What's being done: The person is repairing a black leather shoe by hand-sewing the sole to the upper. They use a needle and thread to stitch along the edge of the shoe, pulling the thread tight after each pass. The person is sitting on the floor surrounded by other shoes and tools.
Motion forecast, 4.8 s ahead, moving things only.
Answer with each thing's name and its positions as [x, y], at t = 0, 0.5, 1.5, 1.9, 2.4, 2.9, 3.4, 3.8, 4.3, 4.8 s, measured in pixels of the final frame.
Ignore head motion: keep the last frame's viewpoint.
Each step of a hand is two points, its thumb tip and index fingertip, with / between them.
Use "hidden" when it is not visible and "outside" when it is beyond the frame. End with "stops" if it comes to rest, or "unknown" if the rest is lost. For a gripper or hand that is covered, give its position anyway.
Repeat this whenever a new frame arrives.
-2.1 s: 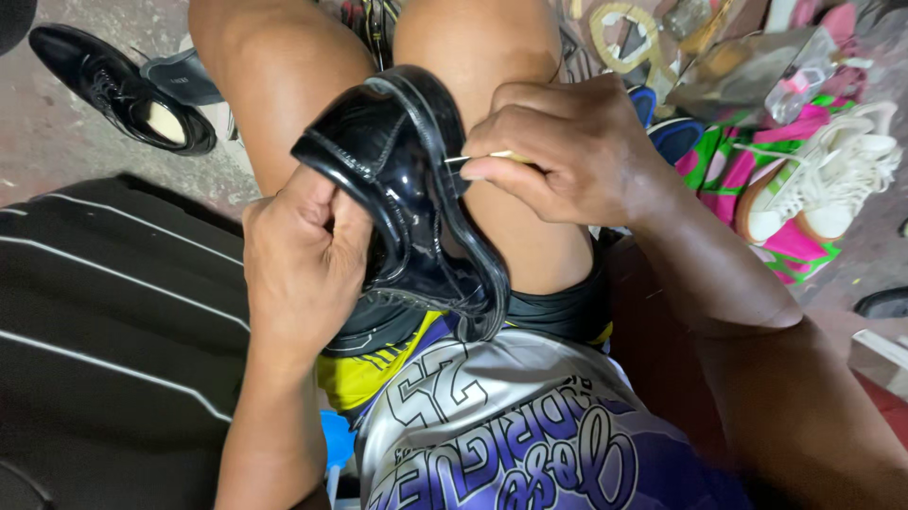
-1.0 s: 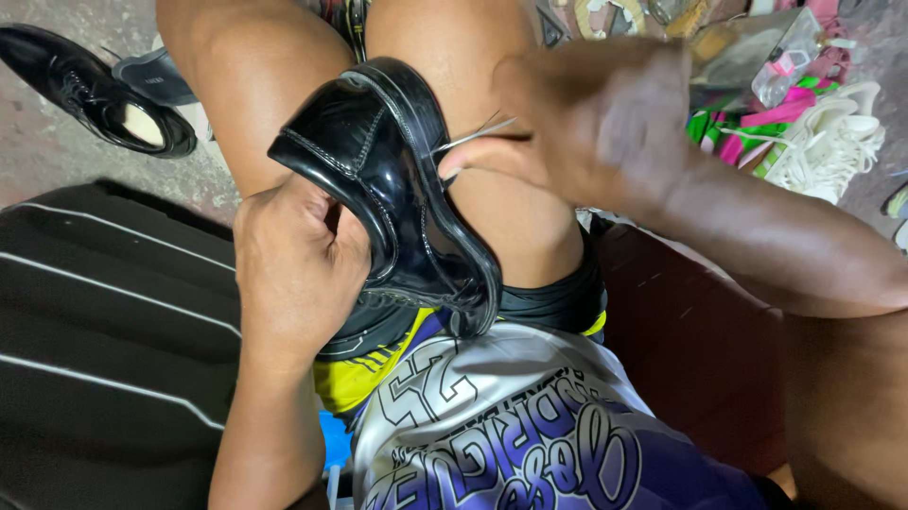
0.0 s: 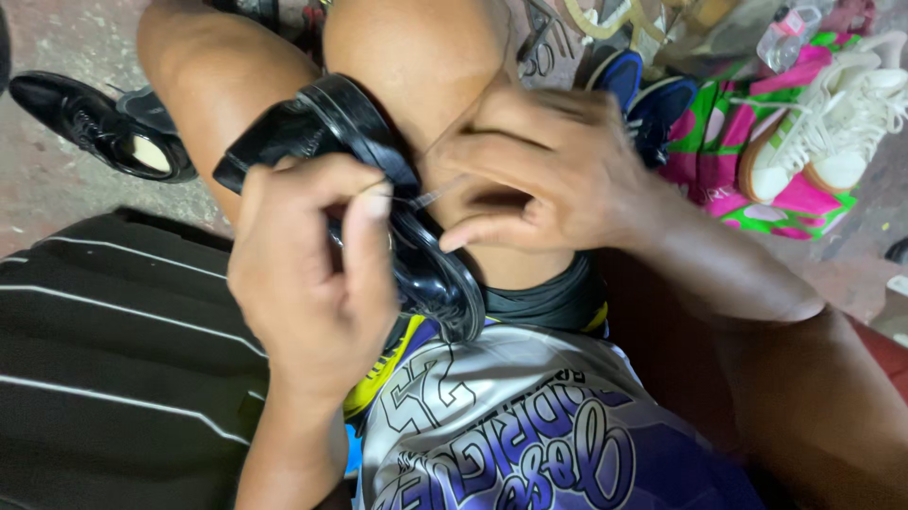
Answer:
wooden-handled stitching awl: [461, 184] [517, 188] [482, 183] [568, 148] [456, 152] [493, 156] [541, 161] [486, 182] [449, 175] [505, 190]
thin black thread: [440, 144] [442, 191] [433, 214] [471, 189] [432, 185] [470, 138] [466, 148] [443, 158] [264, 252] [439, 149]
left hand: [375, 182]/[359, 168] [364, 167]/[371, 100] [387, 227]/[384, 176] [358, 216]/[362, 138] [475, 250]/[341, 96] [475, 248]/[330, 94] [380, 229]/[306, 178] [331, 236]/[317, 249] [166, 256]/[167, 296] [335, 221]/[309, 248]
right hand: [454, 225]/[476, 153] [488, 228]/[491, 216] [466, 222]/[484, 206] [531, 191]/[528, 190] [457, 155]/[462, 143] [807, 9]/[806, 8] [531, 145]/[494, 84] [428, 292]/[433, 132] [383, 235]/[403, 121] [477, 261]/[463, 98]

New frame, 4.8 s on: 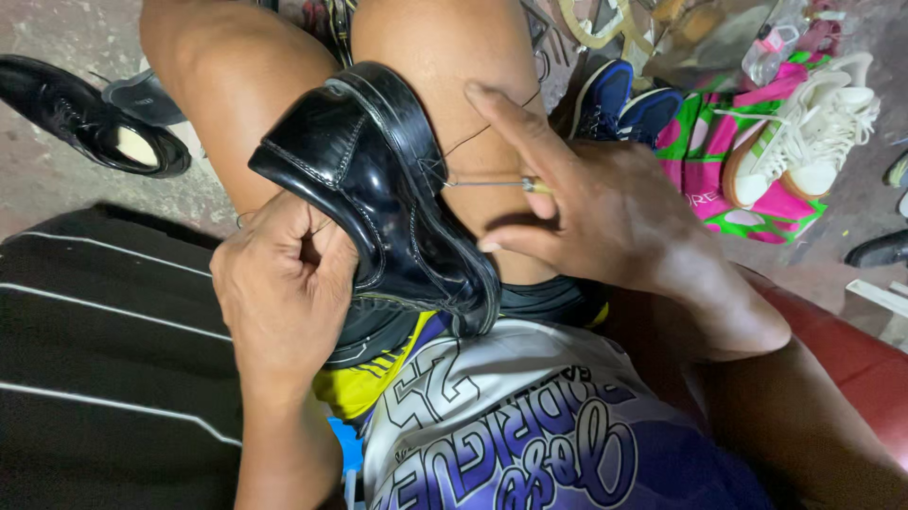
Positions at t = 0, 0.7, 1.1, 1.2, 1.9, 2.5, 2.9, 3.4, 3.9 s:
wooden-handled stitching awl: [528, 183] [476, 188] [587, 130] [572, 115] [433, 200] [479, 174] [510, 157] [461, 158] [429, 143]
thin black thread: [471, 137] [333, 273] [495, 147] [487, 137] [496, 106] [548, 71] [548, 71] [548, 71] hidden
left hand: [355, 208]/[327, 236] [329, 216]/[316, 230] [349, 208]/[346, 185] [351, 200]/[345, 203] [364, 233]/[338, 269] [259, 255]/[263, 229] [386, 191]/[376, 178] [386, 206]/[375, 188] [396, 199]/[366, 141]
right hand: [494, 253]/[491, 87] [463, 206]/[469, 191] [550, 140]/[570, 142] [510, 147]/[522, 160] [382, 192]/[423, 202] [621, 48]/[584, 47] [492, 155]/[465, 131] [485, 164]/[451, 142] [481, 172]/[448, 135]

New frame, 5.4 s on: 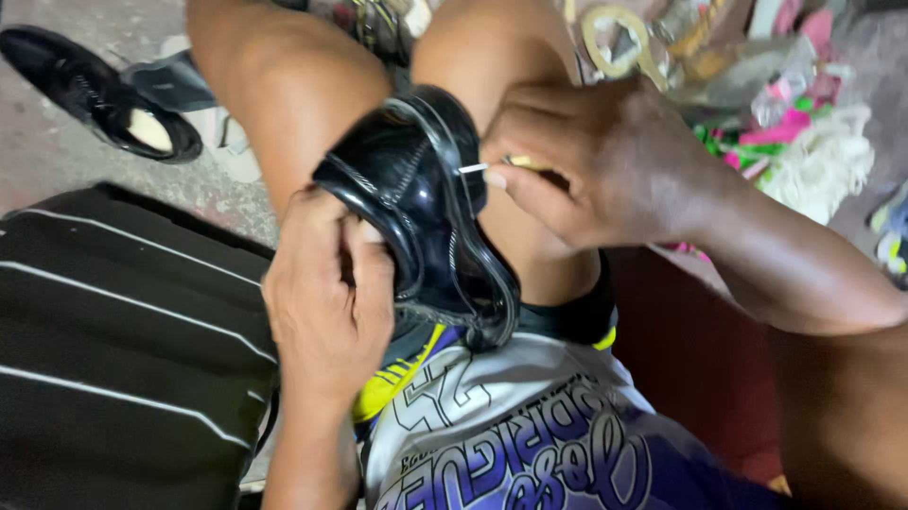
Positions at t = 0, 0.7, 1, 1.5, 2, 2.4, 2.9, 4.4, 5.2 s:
glossy black leather shoe: [423, 213] [432, 206] [431, 217] [428, 212] [426, 211] [428, 207] [469, 200] [453, 204] [435, 210]
wooden-handled stitching awl: [511, 162] [501, 155] [487, 173] [486, 168] [505, 154] [586, 110] [620, 146] hidden [615, 166]
thin black thread: hidden [261, 208] [323, 195] [414, 176] [493, 159] [514, 146] [554, 149] [574, 142] [550, 153]
left hand: [374, 215]/[367, 207] [362, 204]/[373, 200] [394, 190]/[391, 205] [392, 196]/[398, 200] [385, 204]/[397, 223] [390, 196]/[393, 204] [539, 200]/[526, 173] [539, 226]/[483, 59] [333, 223]/[346, 216]
right hand: [497, 175]/[507, 159] [504, 171]/[517, 159] [505, 189]/[512, 172] [485, 182]/[502, 168] [480, 192]/[531, 142] [532, 163]/[619, 117] [556, 180]/[635, 154] unknown

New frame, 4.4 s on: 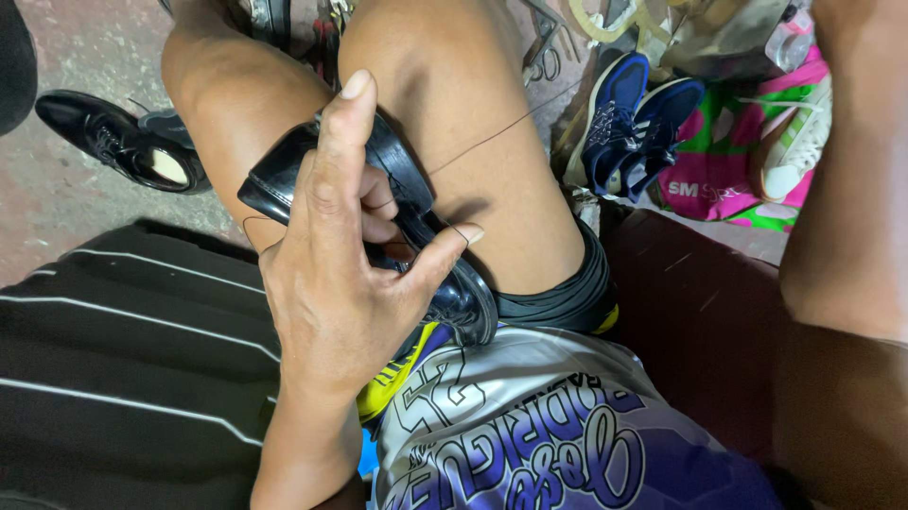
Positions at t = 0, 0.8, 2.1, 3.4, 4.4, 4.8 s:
wooden-handled stitching awl: hidden [527, 161] [471, 162] [415, 179] [548, 138] [475, 174]
thin black thread: [480, 143] [451, 162] [500, 72] [466, 78] [450, 73] [450, 73]
left hand: [477, 227]/[344, 84] [270, 254]/[280, 246] [268, 234]/[262, 216] [346, 221]/[332, 192] [323, 244]/[300, 223] [378, 222]/[361, 208]

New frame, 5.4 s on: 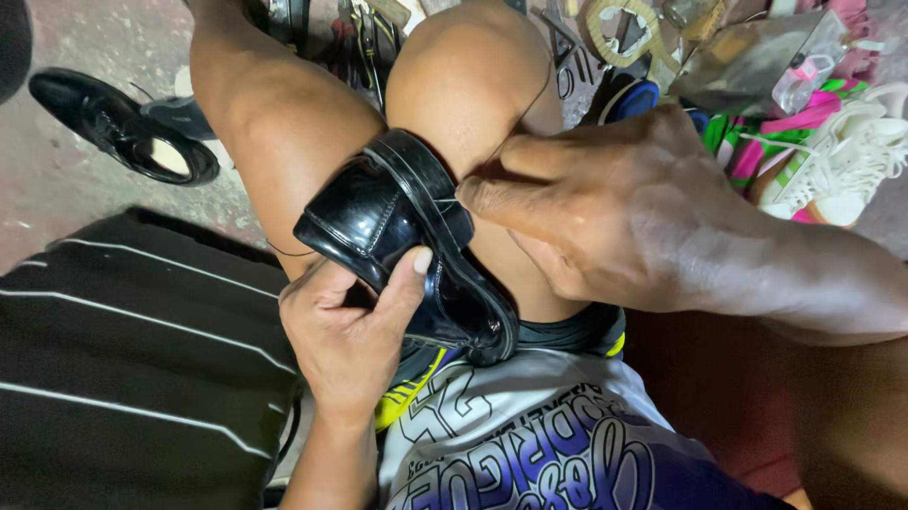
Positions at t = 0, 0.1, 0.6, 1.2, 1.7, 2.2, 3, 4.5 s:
glossy black leather shoe: [413, 245] [413, 245] [407, 248] [408, 251] [423, 251] [417, 260] [435, 259] [408, 275]
wooden-handled stitching awl: [458, 200] [457, 202] [453, 217] [480, 196] [504, 178] [513, 182] [462, 193] [486, 163]
thin black thread: [533, 102] [533, 102] [533, 102] [533, 102] [425, 189] [324, 270] hidden [457, 190]
left hand: [425, 252]/[403, 246] [426, 254]/[402, 248] [425, 268]/[402, 242] [428, 260]/[407, 223] [364, 288]/[333, 272] [293, 268]/[326, 264] [360, 236]/[369, 252] [353, 245]/[357, 255]
right hand: [529, 233]/[475, 191] [520, 216]/[475, 196] [504, 216]/[486, 211] [452, 208]/[476, 191] [468, 193]/[490, 185] [470, 195]/[492, 187] [486, 204]/[487, 192] [446, 223]/[510, 158]

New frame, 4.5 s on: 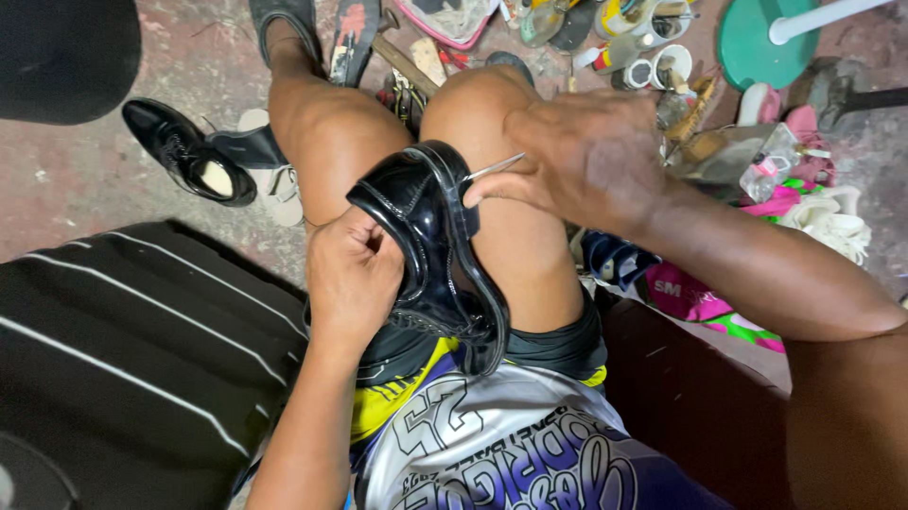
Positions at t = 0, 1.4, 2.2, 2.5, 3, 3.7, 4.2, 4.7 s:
glossy black leather shoe: [434, 255] [447, 228] [459, 218] [467, 212] [444, 237] stops
wooden-handled stitching awl: [514, 160] [576, 200] [563, 217] [559, 222] [579, 203] [525, 198] [554, 207] [609, 170]
thin black thread: [490, 173] [518, 210] [521, 196] [524, 178] [513, 183] [355, 247] [510, 175] [532, 186]
left hand: [394, 222]/[396, 230] [464, 230]/[472, 157] [543, 264]/[462, 114] [543, 252]/[471, 117] [397, 242]/[390, 230] [329, 243]/[319, 268] [401, 223]/[380, 257] [401, 234]/[398, 219]
right hand: [476, 204]/[532, 158] [535, 222]/[543, 211] [808, 94]/[825, 98] [597, 209]/[590, 182] [536, 241]/[556, 165] [458, 239]/[495, 148] [512, 257]/[534, 144] [559, 181]/[572, 190]

